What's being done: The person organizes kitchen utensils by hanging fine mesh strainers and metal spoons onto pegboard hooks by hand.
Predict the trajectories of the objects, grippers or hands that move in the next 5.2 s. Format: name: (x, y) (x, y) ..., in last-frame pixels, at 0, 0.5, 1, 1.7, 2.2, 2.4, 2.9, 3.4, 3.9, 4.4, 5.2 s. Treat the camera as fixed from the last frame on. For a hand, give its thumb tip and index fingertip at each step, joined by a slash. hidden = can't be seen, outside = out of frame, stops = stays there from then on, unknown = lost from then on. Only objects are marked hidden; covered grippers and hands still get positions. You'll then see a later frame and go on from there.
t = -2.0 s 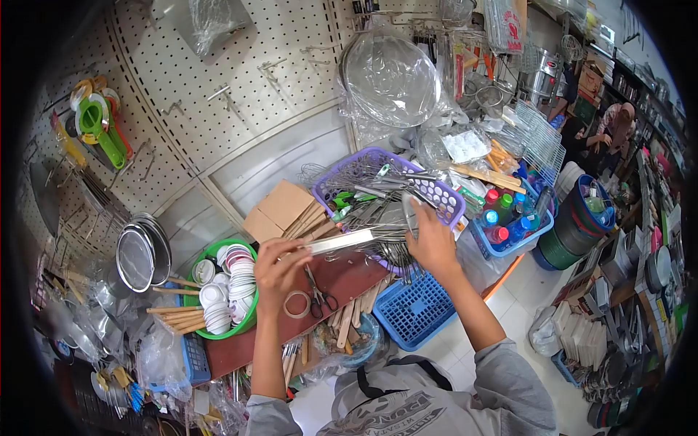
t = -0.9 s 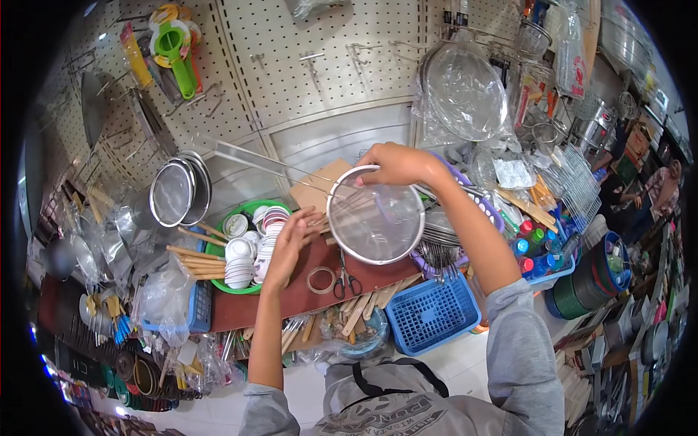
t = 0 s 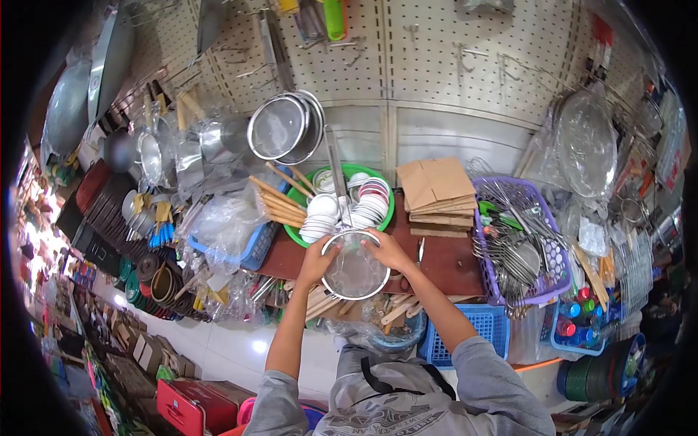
medium steel mesh strainer: (354, 263) (348, 260) (318, 243) (263, 150) (270, 123) (271, 120) (271, 116) (271, 118) (270, 123) (280, 126) (280, 126)
left hand: (340, 247)/(339, 242) (329, 242)/(330, 239) (298, 220)/(298, 215) (241, 55)/(229, 32) (251, 35)/(243, 16) (254, 36)/(244, 13) (262, 37)/(252, 10) (262, 42)/(254, 14) (262, 47)/(257, 21) (261, 86)/(259, 66) (392, 228)/(392, 218)
right hand: (361, 242)/(362, 231) (354, 231)/(353, 222) (289, 153)/(290, 119) (251, 78)/(248, 37) (258, 54)/(255, 17) (261, 52)/(258, 16) (268, 45)/(260, 12) (266, 50)/(263, 17) (268, 54)/(264, 21) (271, 90)/(270, 61) (392, 240)/(398, 208)

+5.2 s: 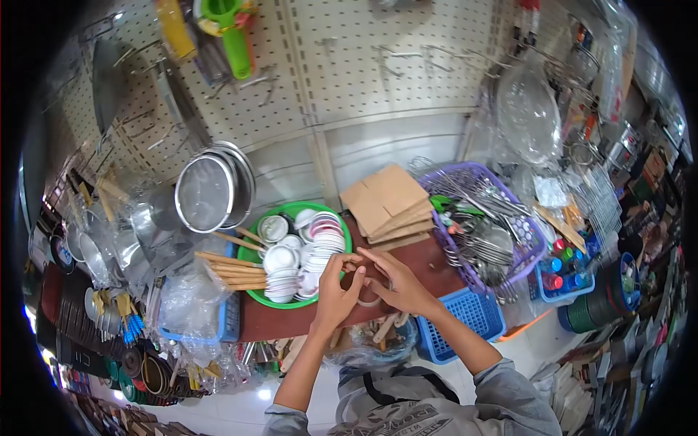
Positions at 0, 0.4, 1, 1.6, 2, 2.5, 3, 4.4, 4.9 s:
medium steel mesh strainer: hidden hidden hidden (502, 247) (501, 245) (505, 245) (512, 245) (516, 229) (503, 232)
left hand: (361, 269)/(358, 259) (436, 269)/(432, 259) (491, 245)/(490, 232) (472, 247)/(478, 236) (474, 248)/(484, 237) (478, 252)/(488, 241) (475, 256)/(479, 240) (411, 240)/(419, 228) (398, 245)/(377, 223)
right hand: (366, 283)/(360, 247) (443, 287)/(441, 251) (503, 249)/(499, 230) (485, 239)/(484, 226) (490, 239)/(487, 223) (491, 237)/(487, 222) (494, 239)/(489, 226) (523, 246)/(522, 219) (501, 208)/(487, 194)

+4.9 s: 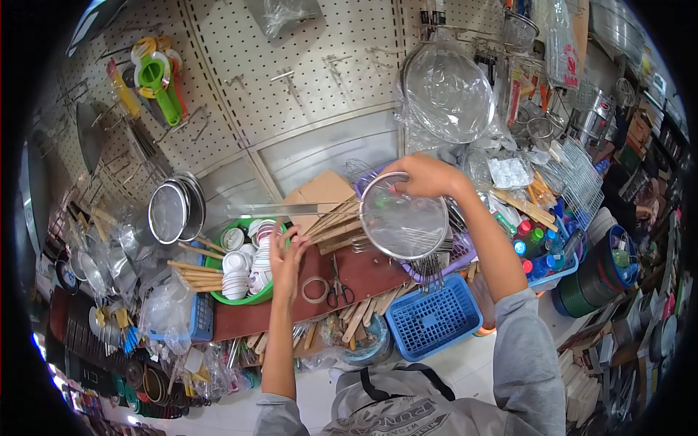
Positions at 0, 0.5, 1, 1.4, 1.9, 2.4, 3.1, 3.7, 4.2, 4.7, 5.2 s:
medium steel mesh strainer: (402, 216) (324, 277) (272, 318) (255, 342) (223, 328) (160, 267) (150, 225) (160, 205) (159, 205) (158, 209) (158, 213)
left hand: (294, 237)/(284, 221) (294, 280)/(288, 261) (242, 320)/(240, 308) (225, 341)/(223, 333) (187, 309)/(184, 297) (118, 185)/(108, 168) (116, 148)/(107, 130) (127, 140)/(117, 124) (127, 137)/(117, 122) (135, 142)/(119, 125) (137, 154)/(123, 136)
right hand: (394, 192)/(379, 181) (331, 259)/(314, 237) (278, 305)/(265, 285) (219, 307)/(213, 286) (159, 254)/(152, 222) (123, 195)/(113, 162) (119, 150)/(114, 122) (131, 141)/(120, 117) (131, 138)/(120, 118) (130, 143)/(125, 121) (134, 154)/(127, 128)

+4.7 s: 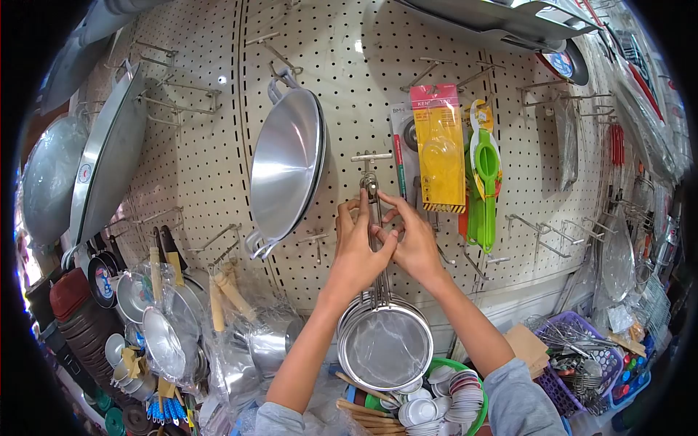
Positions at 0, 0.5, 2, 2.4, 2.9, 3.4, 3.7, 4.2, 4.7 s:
left hand: (393, 237)/(361, 189) (393, 257)/(369, 213) (572, 391)/(571, 389) (593, 384)/(592, 382) (586, 376)/(582, 363) (587, 378)/(578, 373) (583, 376)/(575, 372) (581, 376)/(575, 370) (586, 377)/(591, 359)
right hand: (374, 232)/(381, 192) (377, 252)/(384, 206) (568, 410)/(569, 396) (599, 392)/(598, 388) (594, 371)/(592, 363) (582, 374)/(581, 364) (582, 374)/(583, 366) (587, 374)/(589, 367) (590, 380)/(591, 373)

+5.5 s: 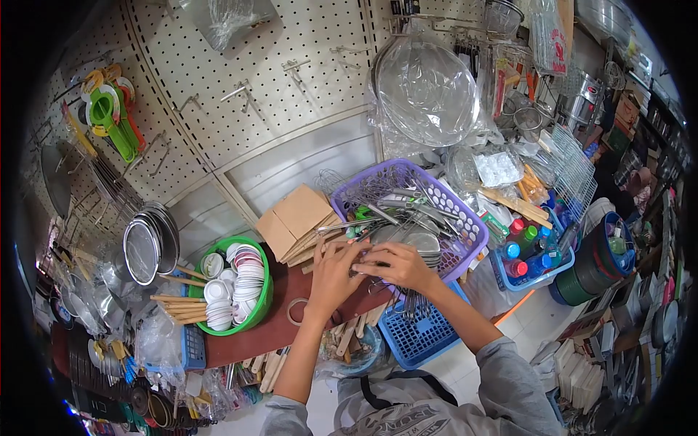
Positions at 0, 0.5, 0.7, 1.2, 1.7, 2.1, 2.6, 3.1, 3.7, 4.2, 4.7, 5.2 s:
small steel mesh strainer: (406, 265) (404, 273) (404, 275) (406, 276) (413, 264) (402, 263) (370, 287) (309, 321) (276, 338) (260, 348) (192, 334) (130, 277)
left hand: (364, 271)/(366, 243) (361, 278)/(370, 249) (363, 284)/(369, 258) (363, 284)/(361, 264) (322, 255)/(330, 256) (281, 259)/(290, 258) (290, 284)/(288, 261) (282, 322)/(282, 308) (245, 346)/(242, 341) (228, 355)/(225, 349) (138, 304)/(120, 288) (79, 210)/(64, 193)
right hand: (374, 271)/(357, 268) (362, 281)/(359, 273) (363, 290)/(360, 281) (357, 285)/(351, 277) (381, 274)/(377, 256) (394, 268)/(393, 250) (317, 293)/(310, 285) (269, 311)/(255, 300) (266, 335)/(257, 325) (210, 319)/(202, 299) (120, 274)/(113, 237) (85, 218)/(76, 186)

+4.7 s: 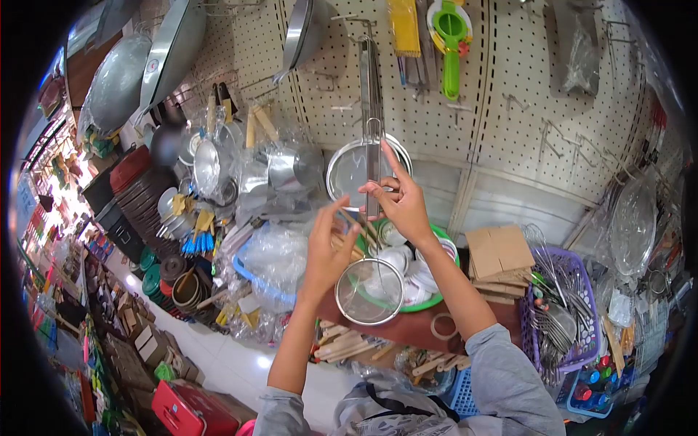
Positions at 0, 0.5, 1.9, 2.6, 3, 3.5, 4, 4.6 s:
small steel mesh strainer: (370, 290) (348, 191) (367, 161) (363, 165) stops
left hand: (355, 228)/(345, 197) (346, 80)/(337, 46) (366, 70)/(355, 41) (358, 94)/(356, 70) (356, 170)/(360, 165) (430, 272)/(433, 269) (511, 322)/(518, 311) (569, 329)/(573, 322)
right hand: (368, 186)/(384, 144) (345, 93)/(360, 56) (370, 74)/(368, 45) (369, 108)/(372, 83) (383, 194)/(379, 174) (437, 289)/(436, 269) (510, 339)/(513, 320) (565, 340)/(564, 330)

